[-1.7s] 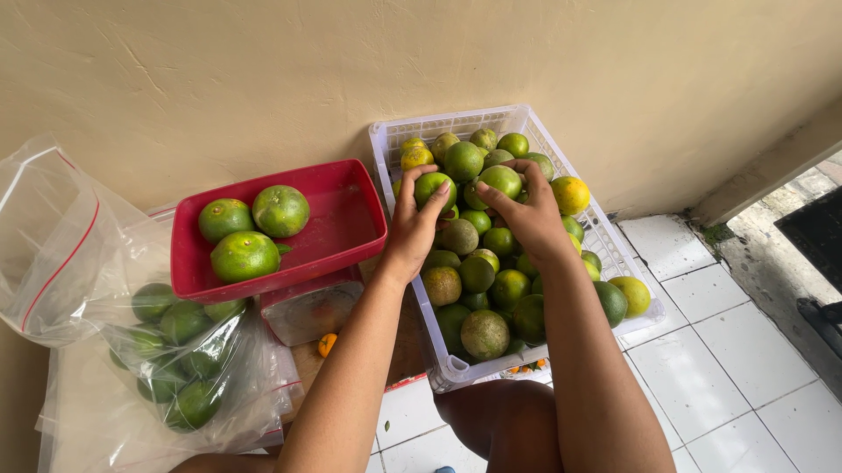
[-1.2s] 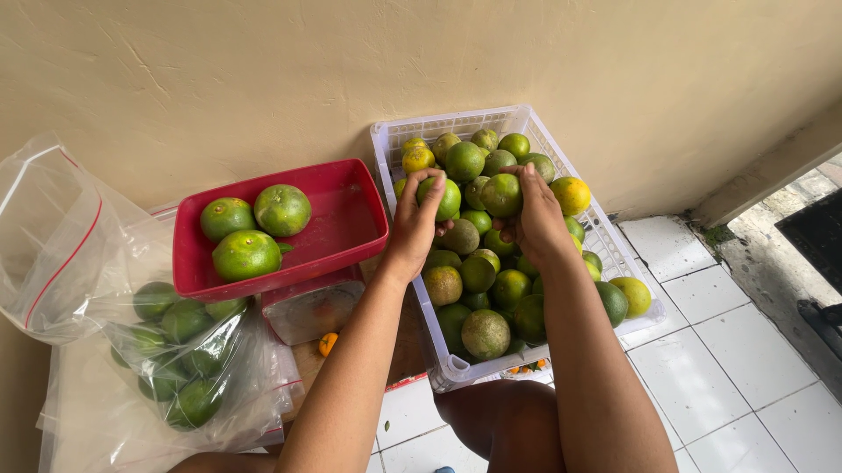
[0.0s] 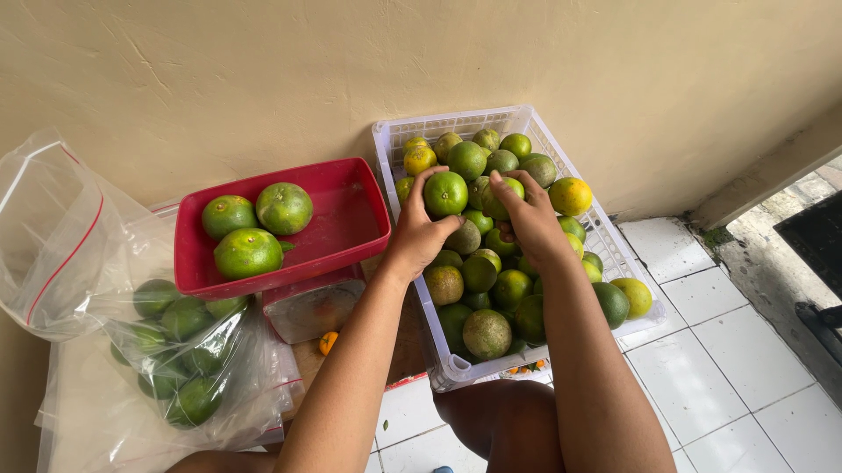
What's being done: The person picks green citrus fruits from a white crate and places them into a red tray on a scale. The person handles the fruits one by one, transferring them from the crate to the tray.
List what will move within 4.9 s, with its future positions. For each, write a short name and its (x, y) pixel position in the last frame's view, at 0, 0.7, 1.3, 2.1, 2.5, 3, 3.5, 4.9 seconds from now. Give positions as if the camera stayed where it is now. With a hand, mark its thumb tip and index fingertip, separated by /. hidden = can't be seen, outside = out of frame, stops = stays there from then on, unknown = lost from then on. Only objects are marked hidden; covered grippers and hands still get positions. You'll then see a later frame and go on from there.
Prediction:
green citrus fruit: (445, 193) (445, 197) (447, 198) (454, 203) (462, 194) (463, 195) (471, 194) (311, 222)
dull green citrus fruit: (501, 197) (497, 206) (488, 217) (488, 229) (488, 237) (488, 237) (488, 237) hidden
left hand: (464, 222)/(449, 171) (454, 223)/(447, 172) (471, 196)/(455, 180) (438, 185)/(452, 166) (447, 189)/(453, 172) (441, 185)/(451, 172) (468, 200)/(454, 178) (281, 243)/(277, 210)
right hand: (492, 168)/(491, 183) (508, 169)/(493, 192) (485, 183)/(488, 198) (453, 201)/(465, 174) (469, 186)/(475, 186) (462, 193)/(469, 175) (482, 180)/(476, 169) (300, 227)/(324, 192)

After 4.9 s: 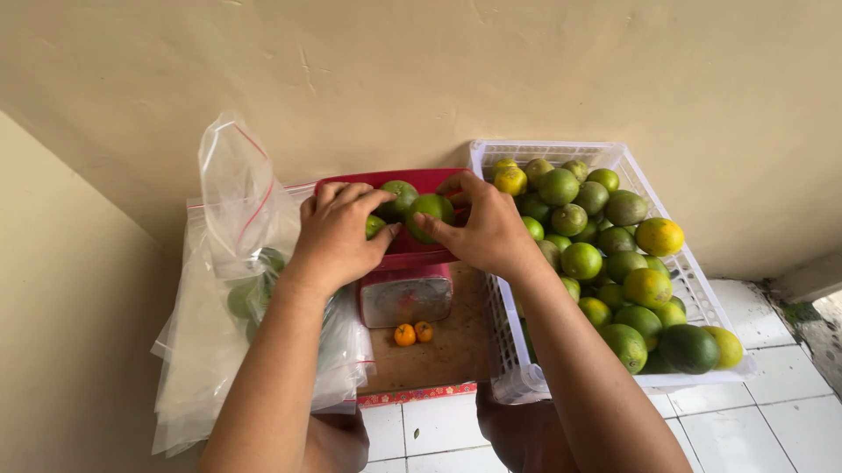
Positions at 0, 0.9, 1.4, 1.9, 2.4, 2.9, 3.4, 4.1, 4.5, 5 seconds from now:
green citrus fruit: (429, 217) (404, 235) (406, 235) (403, 237) (396, 236) (398, 236) (406, 238) stops
left hand: (394, 232)/(393, 204) (370, 231)/(388, 203) (376, 227)/(386, 202) (376, 226)/(383, 201) (364, 233)/(374, 201) (374, 234)/(378, 202) (405, 227)/(412, 198) (551, 236)/(584, 214) (542, 236)/(558, 209) (531, 251)/(540, 224)
right hand: (421, 220)/(441, 193) (409, 228)/(412, 214) (413, 221)/(423, 219) (413, 220)/(416, 222) (397, 231)/(408, 220) (403, 230)/(407, 218) (431, 217)/(432, 207) (570, 200)/(568, 195) (571, 232)/(578, 209) (562, 264)/(575, 239)

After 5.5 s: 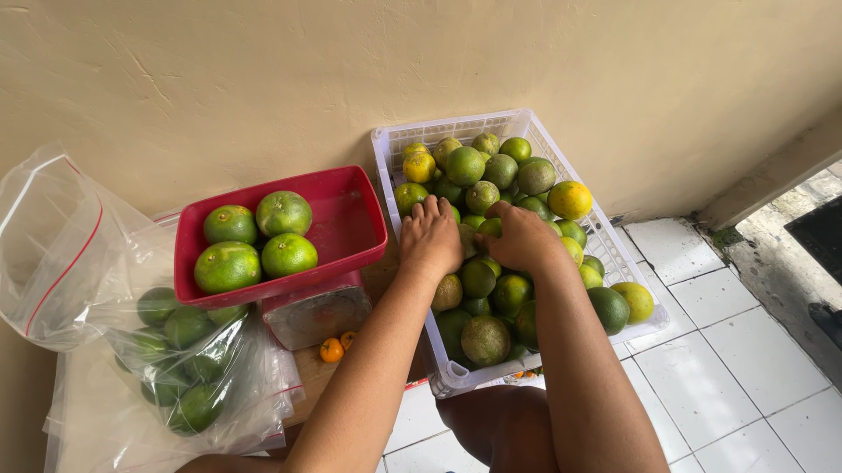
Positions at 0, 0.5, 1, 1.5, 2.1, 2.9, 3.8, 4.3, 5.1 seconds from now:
dull green citrus fruit: (491, 233) (491, 227) (490, 222) (488, 222) (490, 220) (499, 205) (492, 193) (488, 196) (490, 208)
bright green citrus fruit: (449, 214) (449, 214) (449, 214) (447, 214) (448, 213) (458, 208) (442, 200) (442, 189) (440, 200)
left hand: (446, 237)/(440, 202) (445, 239)/(437, 202) (443, 243)/(437, 197) (444, 242)/(443, 204) (438, 232)/(442, 191) (444, 174)/(450, 184) (472, 200)/(444, 190) (456, 184)/(436, 161) (469, 209)/(447, 184)
right hand: (481, 237)/(490, 216) (477, 232)/(489, 213) (479, 223)/(490, 206) (476, 224)/(488, 206) (478, 222)/(491, 206) (521, 175)/(490, 183) (480, 179)/(486, 168) (496, 176)/(492, 171) (494, 179)/(483, 188)

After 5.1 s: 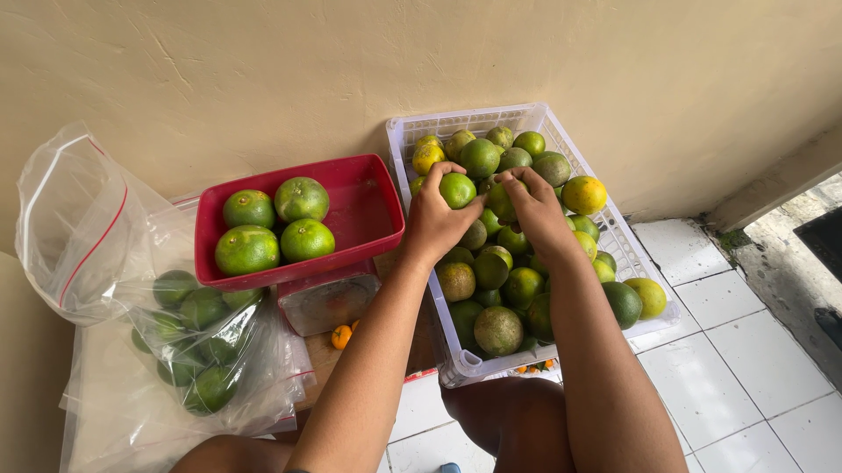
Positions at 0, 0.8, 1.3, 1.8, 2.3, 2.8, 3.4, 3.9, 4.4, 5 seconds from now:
dull green citrus fruit: (507, 200) (505, 208) (500, 232) (500, 232) (500, 232) (500, 232) (500, 232) (500, 232) hidden hidden
bright green citrus fruit: (457, 191) (466, 185) (483, 185) (486, 181) (482, 189) (484, 187) (477, 189) (480, 170) (389, 153) (352, 192)
left hand: (485, 200)/(464, 175) (485, 210)/(466, 162) (498, 199)/(479, 162) (492, 200)/(479, 152) (478, 179)/(478, 166) (462, 179)/(479, 161) (481, 188)/(473, 163) (492, 194)/(468, 144) (334, 175)/(350, 135) (311, 212)/(311, 191)
right hand: (511, 172)/(499, 180) (483, 220)/(493, 197) (500, 169)/(493, 162) (497, 171)/(492, 154) (504, 171)/(481, 160) (484, 175)/(488, 168) (497, 212)/(499, 161) (486, 162)/(494, 143) (371, 176)/(392, 118) (354, 215)/(341, 172)

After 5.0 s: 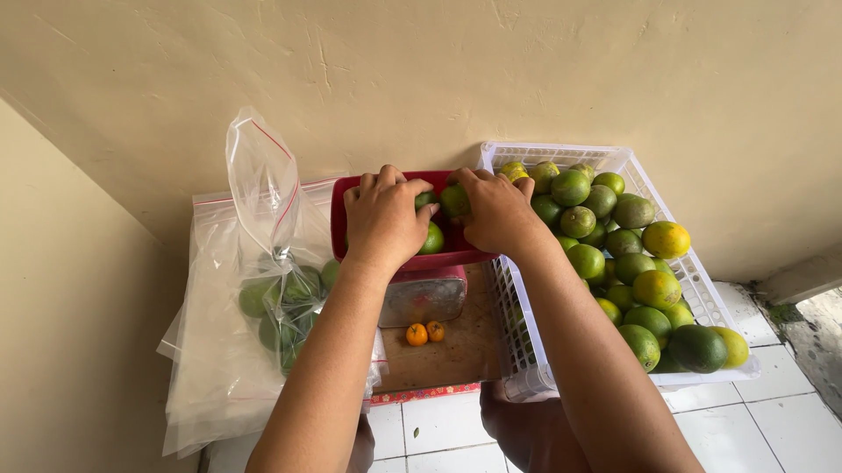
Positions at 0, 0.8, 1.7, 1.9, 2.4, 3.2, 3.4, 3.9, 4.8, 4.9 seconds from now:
dull green citrus fruit: hidden hidden hidden hidden (573, 252) (601, 215) (601, 206) (603, 209) (600, 221) (600, 222)
yellowish green citrus fruit: (521, 210) (521, 210) (521, 210) (521, 210) (515, 212) (561, 217) (559, 211) (553, 209) stops
left hand: (429, 212)/(429, 194) (405, 205)/(419, 190) (555, 254)/(591, 217) (549, 257)/(574, 213) (515, 248)/(531, 203) (565, 242)/(559, 195) (591, 222)/(560, 189) (552, 200)/(545, 188) (542, 200)/(544, 192) (542, 199)/(546, 191)
right hand: (459, 222)/(453, 182) (463, 206)/(455, 181) (578, 220)/(569, 203) (573, 224)/(573, 211) (562, 267)/(564, 233) (600, 206)/(598, 199) (622, 185)/(603, 193) (579, 204)/(594, 195) (629, 190)/(589, 197) (629, 191)/(588, 199)

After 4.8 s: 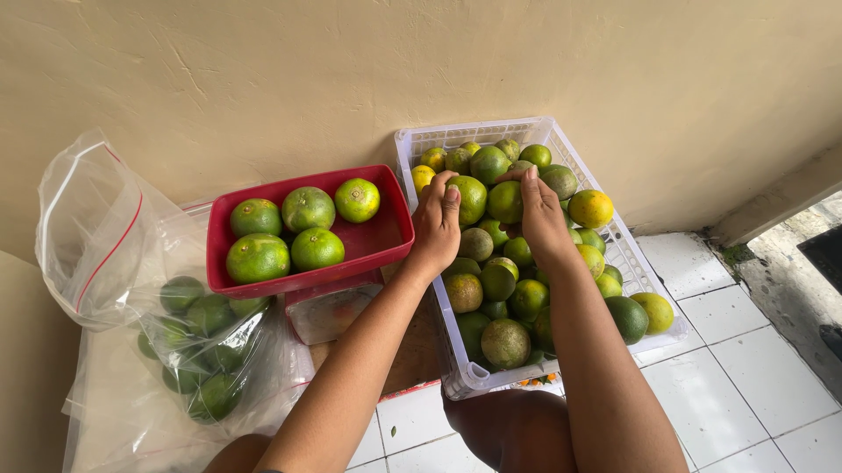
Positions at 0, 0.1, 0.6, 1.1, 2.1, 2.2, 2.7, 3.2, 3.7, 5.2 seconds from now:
dull green citrus fruit: (507, 202) (507, 203) (507, 197) (507, 207) (505, 241) (505, 241) (505, 241) (505, 241) (505, 241) hidden
yellowish green citrus fruit: (464, 200) (465, 200) (460, 198) (460, 197) (480, 200) (484, 200) (487, 198) (497, 199) (498, 176) (368, 232)
left hand: (449, 187)/(456, 176) (449, 186)/(457, 175) (459, 186)/(452, 173) (480, 196)/(450, 174) (495, 219)/(481, 166) (496, 218)/(485, 167) (494, 211)/(489, 164) (480, 208)/(494, 171) (491, 208)/(490, 157) (328, 233)/(335, 216)
right hand: (533, 165)/(499, 177) (533, 166)/(498, 179) (487, 192)/(508, 180) (528, 168)/(501, 186) (495, 185)/(489, 179) (483, 192)/(489, 178) (493, 185)/(491, 180) (507, 176)/(499, 171) (501, 153)/(501, 142) (361, 225)/(376, 207)

